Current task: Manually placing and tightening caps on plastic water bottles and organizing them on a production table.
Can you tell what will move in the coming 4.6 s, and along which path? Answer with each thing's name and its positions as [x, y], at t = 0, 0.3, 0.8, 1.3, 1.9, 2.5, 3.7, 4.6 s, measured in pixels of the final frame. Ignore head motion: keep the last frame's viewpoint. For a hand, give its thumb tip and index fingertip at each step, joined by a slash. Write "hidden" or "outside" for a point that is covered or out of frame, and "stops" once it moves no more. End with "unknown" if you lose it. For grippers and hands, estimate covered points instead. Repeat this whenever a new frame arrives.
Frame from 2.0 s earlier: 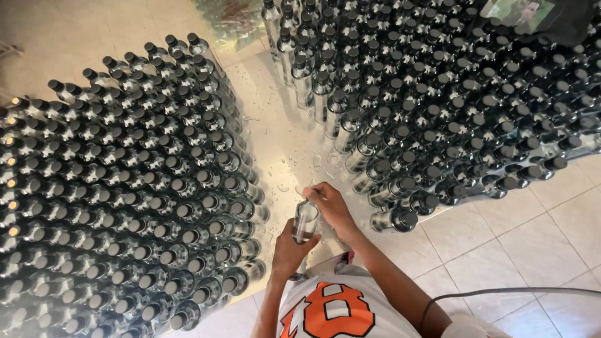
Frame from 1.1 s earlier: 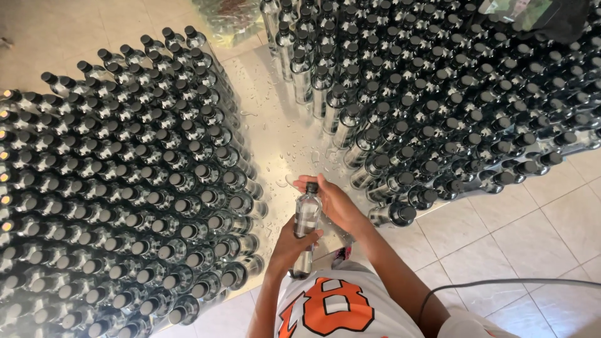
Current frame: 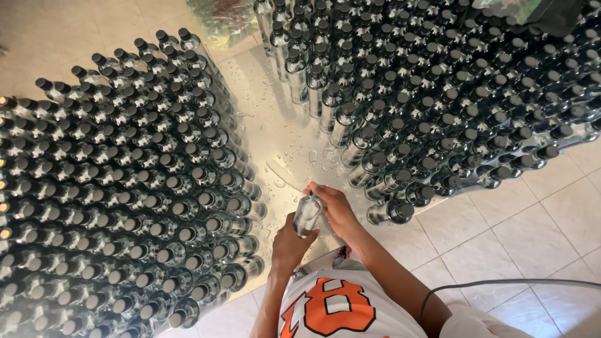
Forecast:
clear water bottle with black cap: [307, 215] [305, 232] [306, 227] [309, 240] [307, 242] [300, 244] [264, 245] [250, 230]
left hand: [321, 232]/[302, 218] [321, 233]/[318, 229] [321, 234]/[313, 229] [316, 233]/[325, 237] [320, 240]/[323, 241] [308, 238]/[313, 246] [279, 248]/[262, 244] [279, 250]/[274, 238]
right hand: [312, 186]/[304, 188] [324, 176]/[298, 178] [319, 185]/[305, 189] [327, 180]/[297, 186] [320, 188]/[309, 196] [313, 187]/[303, 198] [253, 246]/[254, 228] [304, 212]/[305, 202]

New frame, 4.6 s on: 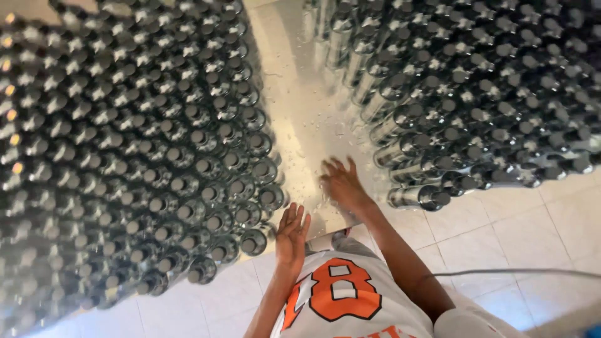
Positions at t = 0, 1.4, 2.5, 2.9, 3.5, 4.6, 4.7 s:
clear water bottle with black cap: [397, 152] [345, 196] [331, 208] [330, 207] [324, 202] [320, 205] [320, 205]
left hand: [297, 222]/[290, 209] [361, 212]/[357, 205] [348, 204]/[344, 207] [348, 204]/[344, 206] [343, 218]/[340, 203] [331, 199]/[336, 203] [332, 204]/[336, 204]
right hand: [325, 187]/[326, 177] [350, 155]/[344, 156] [335, 160]/[324, 157] [338, 156]/[324, 157] [337, 154]/[322, 149] [341, 171]/[335, 164] [341, 169]/[334, 161]

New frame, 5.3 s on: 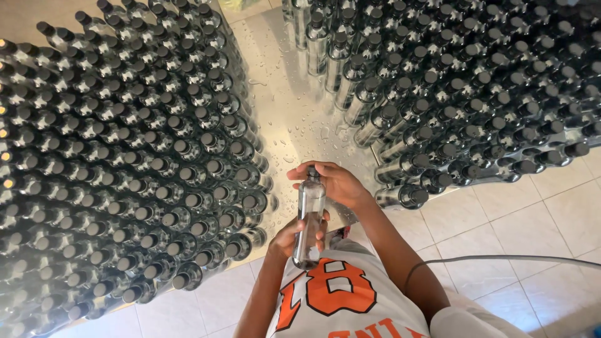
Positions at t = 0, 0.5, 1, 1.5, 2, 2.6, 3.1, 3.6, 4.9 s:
clear water bottle with black cap: [310, 218] [315, 191] [317, 213] [316, 195] [318, 192] [321, 206] [320, 213] [318, 221] [330, 210]
left hand: [303, 223]/[328, 218] [322, 210]/[304, 199] [331, 221]/[330, 218] [330, 215]/[309, 203] [330, 212]/[310, 199] [337, 218]/[326, 211] [330, 219]/[341, 220] [328, 227]/[340, 230] [344, 231]/[326, 215]
right hand: [315, 164]/[296, 170] [324, 165]/[317, 163] [331, 158]/[307, 163] [323, 163]/[314, 166] [331, 165]/[324, 161] [336, 163]/[323, 168] [348, 158]/[316, 162] [347, 172]/[336, 178] [348, 179]/[341, 187]

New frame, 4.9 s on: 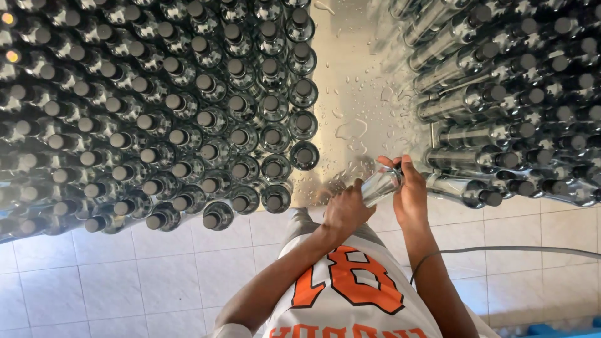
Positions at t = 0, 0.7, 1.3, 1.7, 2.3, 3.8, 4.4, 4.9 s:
clear water bottle with black cap: [379, 186] [330, 196] [306, 186] stops
clear water bottle with black cap: hidden hidden hidden hidden hidden outside [398, 83] [378, 185]
left hand: [378, 207]/[361, 185] [341, 220]/[319, 188] [314, 210]/[308, 204] [329, 220]/[337, 212] [419, 212]/[417, 194] [340, 235]/[339, 211] [371, 202]/[367, 164] [394, 189]/[384, 178]
right hand: [407, 158]/[394, 164] [327, 208]/[330, 185] [324, 206]/[324, 176] [354, 186]/[351, 169] [471, 198]/[495, 185] outside [410, 59]/[413, 61] [385, 134]/[377, 140]

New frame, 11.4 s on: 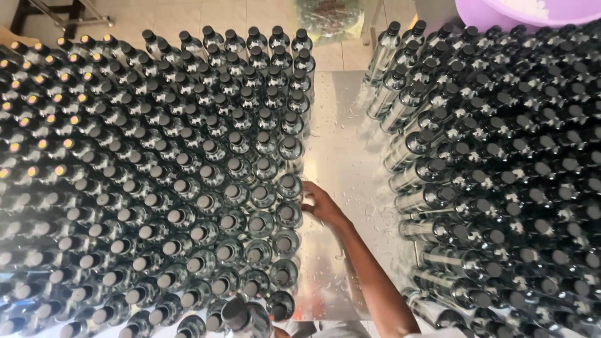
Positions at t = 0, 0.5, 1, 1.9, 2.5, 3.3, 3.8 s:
clear water bottle with black cap: [284, 274] [284, 274] [284, 274] [284, 274] [287, 254] [288, 248] [288, 248]
clear water bottle with black cap: [280, 305] [280, 305] [280, 305] [280, 305] [280, 305] [287, 282] [287, 291]
clear water bottle with black cap: hidden hidden outside outside outside outside [336, 333]
clear water bottle with black cap: [288, 215] [290, 211] [294, 198] [292, 191] stops
right hand: [296, 207]/[296, 184] [303, 228]/[301, 208] [302, 216]/[306, 200] [298, 251]/[300, 243] [309, 260]/[306, 252] [300, 289]/[307, 265] [373, 270]/[350, 256]

